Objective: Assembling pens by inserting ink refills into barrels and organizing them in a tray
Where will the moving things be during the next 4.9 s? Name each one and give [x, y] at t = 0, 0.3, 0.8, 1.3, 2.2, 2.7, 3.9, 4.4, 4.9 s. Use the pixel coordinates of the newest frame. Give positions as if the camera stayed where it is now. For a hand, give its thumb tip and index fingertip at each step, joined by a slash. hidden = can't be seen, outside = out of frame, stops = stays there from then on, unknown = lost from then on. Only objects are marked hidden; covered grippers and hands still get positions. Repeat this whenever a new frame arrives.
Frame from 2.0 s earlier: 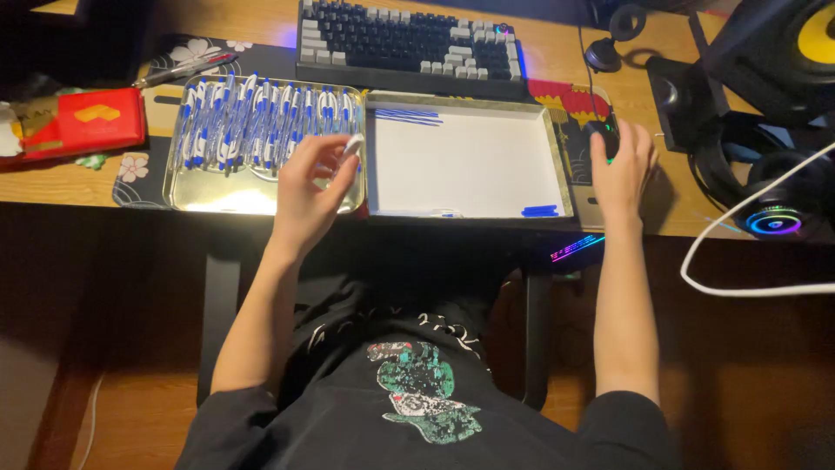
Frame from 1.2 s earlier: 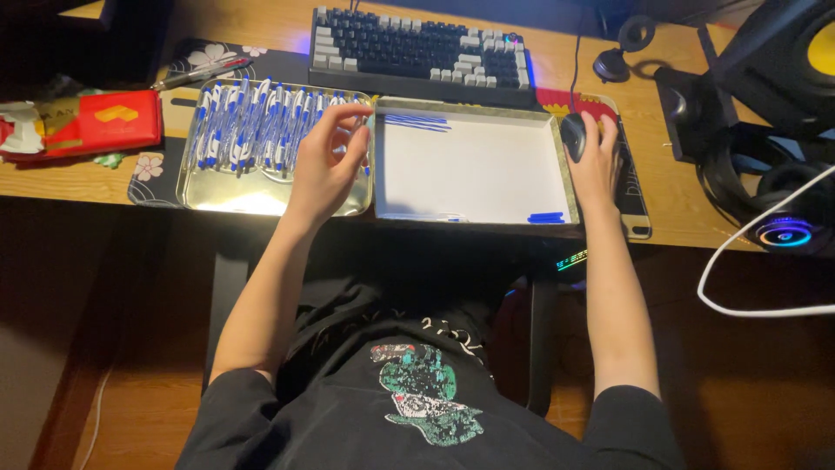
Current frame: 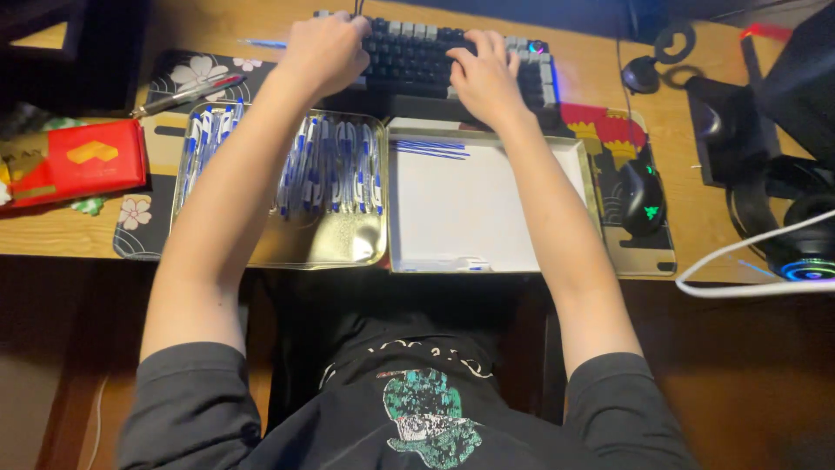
clear blue-and-white pen: [271, 44] [243, 29] [245, 21] [239, 23] [276, 33] [295, 38] [249, 42] [251, 49] [263, 54]
left hand: [356, 50]/[363, 29] [333, 36]/[340, 32] [335, 33]/[333, 30] [332, 31]/[338, 31] [330, 15]/[347, 12] [382, 35]/[392, 28] [334, 37]/[342, 30] [338, 42]/[332, 35] [348, 44]/[345, 43]
right hand: [457, 66]/[449, 59] [442, 50]/[435, 56] [433, 57]/[435, 41] [487, 57]/[487, 54] [543, 86]/[538, 87] [427, 55]/[420, 37] [441, 53]/[416, 55] [472, 38]/[476, 19] [464, 51]/[448, 30]

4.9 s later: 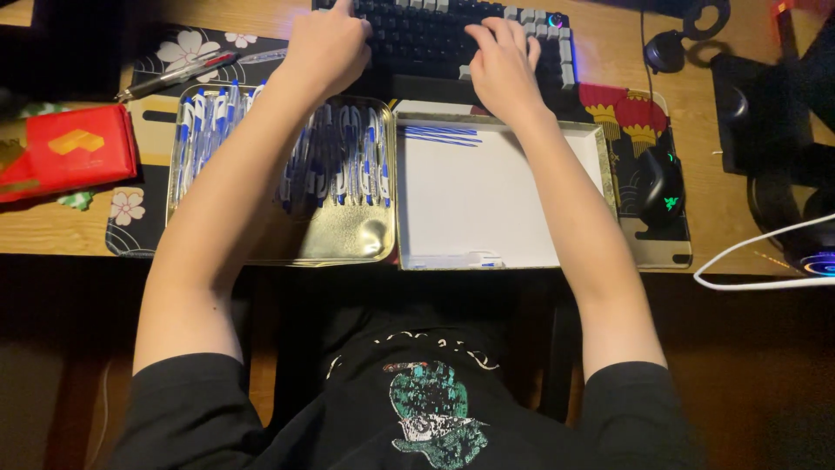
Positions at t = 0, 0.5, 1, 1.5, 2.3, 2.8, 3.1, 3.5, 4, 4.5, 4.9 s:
clear blue-and-white pen: [267, 56] [269, 65] [271, 73] [272, 82] [280, 75] [279, 81] [277, 81] [279, 79] [293, 54] [280, 77] [276, 76]
left hand: [359, 44]/[356, 43] [356, 44]/[350, 42] [352, 43]/[352, 43] [355, 39]/[353, 43] [355, 42]/[359, 37] [356, 45]/[352, 48] [347, 46]/[348, 48] [347, 43]/[349, 48] [368, 40]/[369, 30] [353, 44]/[356, 43] [356, 36]/[357, 33]
right hand: [485, 55]/[468, 31] [450, 59]/[428, 59] [434, 52]/[435, 26] [472, 52]/[461, 31] [462, 51]/[433, 56] [420, 56]/[416, 27] [475, 53]/[454, 38] [490, 53]/[463, 45] [458, 64]/[431, 62] [443, 58]/[415, 49] [404, 38]/[403, 22]

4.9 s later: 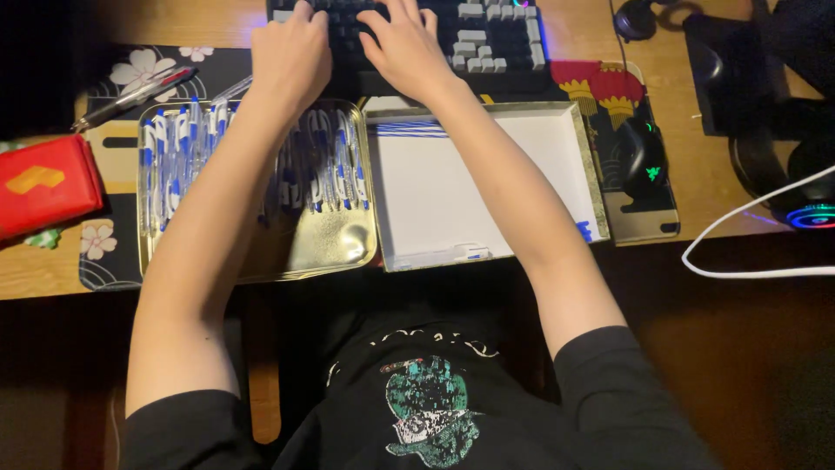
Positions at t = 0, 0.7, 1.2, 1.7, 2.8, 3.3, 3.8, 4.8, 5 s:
left hand: [315, 39]/[316, 36] [321, 44]/[332, 25] [318, 51]/[333, 41] [312, 51]/[322, 34] [318, 49]/[320, 47] [312, 50]/[314, 52] stops
right hand: [364, 36]/[362, 20] [369, 42]/[362, 25] [416, 35]/[408, 13] [404, 34]/[393, 21] [387, 58]/[382, 37] [423, 46]/[403, 41] [472, 37]/[460, 4] stops

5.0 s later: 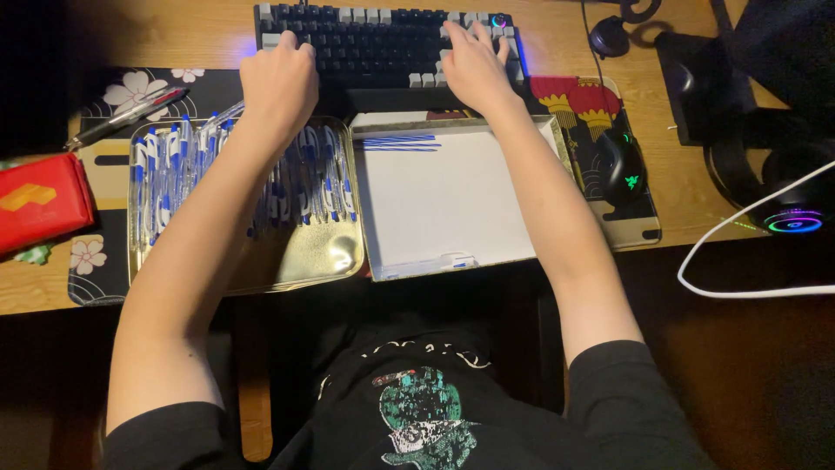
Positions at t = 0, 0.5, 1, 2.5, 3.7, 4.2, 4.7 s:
right hand: [452, 53]/[445, 25] [451, 54]/[445, 27] [451, 57]/[444, 29] [381, 49]/[361, 51] [449, 50]/[441, 32] [402, 63]/[377, 61] [357, 66]/[348, 44]

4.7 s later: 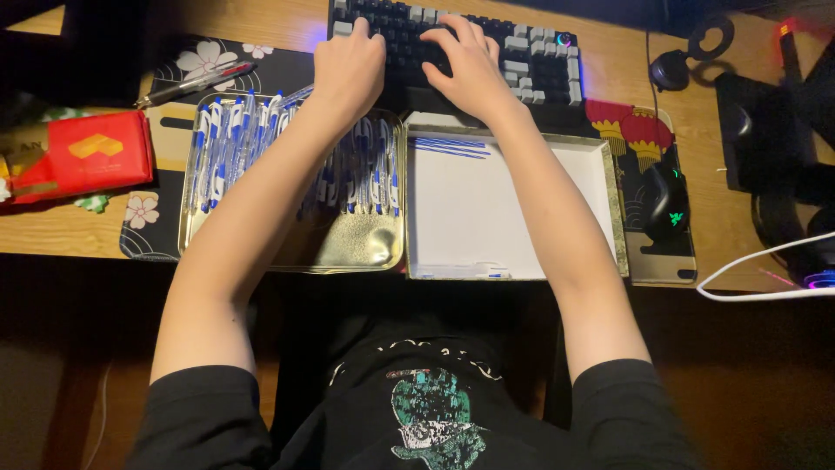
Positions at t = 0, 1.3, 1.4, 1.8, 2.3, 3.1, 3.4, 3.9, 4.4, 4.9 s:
clear blue-and-white pen: [299, 94] [297, 96] [298, 96] [309, 78] [298, 90] [300, 85] [315, 55] [303, 74] [298, 91] [295, 93]
left hand: [365, 59]/[368, 61] [364, 59]/[366, 59] [367, 57]/[368, 60] [389, 61]/[392, 62] [370, 58]/[368, 62] [369, 58]/[377, 56] [374, 43]/[412, 6] [380, 43]/[385, 47] [365, 58]/[369, 57] [366, 52]/[366, 56]
right hand: [427, 65]/[423, 42] [502, 63]/[475, 56] [499, 65]/[472, 61] [479, 72]/[451, 74] [487, 72]/[461, 59] [480, 64]/[464, 47] [470, 65]/[447, 49] [449, 56]/[427, 38] [476, 58]/[447, 68] [443, 65]/[439, 44]

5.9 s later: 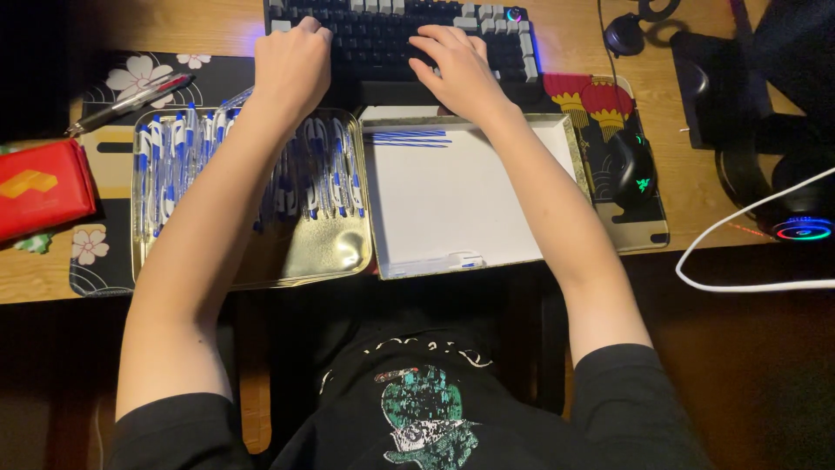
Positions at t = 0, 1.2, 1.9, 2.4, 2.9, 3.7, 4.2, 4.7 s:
clear blue-and-white pen: [241, 98] [235, 97] [242, 77] [240, 85] [227, 79] [217, 82] [225, 82] [259, 68]
left hand: [309, 53]/[314, 55] [311, 47]/[311, 48] [328, 50]/[327, 46] [334, 68]/[340, 63] [304, 53]/[307, 50] [299, 53]/[299, 52] [305, 50]/[305, 41] [348, 47]/[343, 36]
right hand: [415, 61]/[410, 42] [421, 55]/[420, 32] [431, 54]/[410, 39] [401, 55]/[386, 41] [393, 59]/[382, 35] [414, 64]/[402, 51] [381, 56]/[384, 40] [468, 51]/[473, 54]

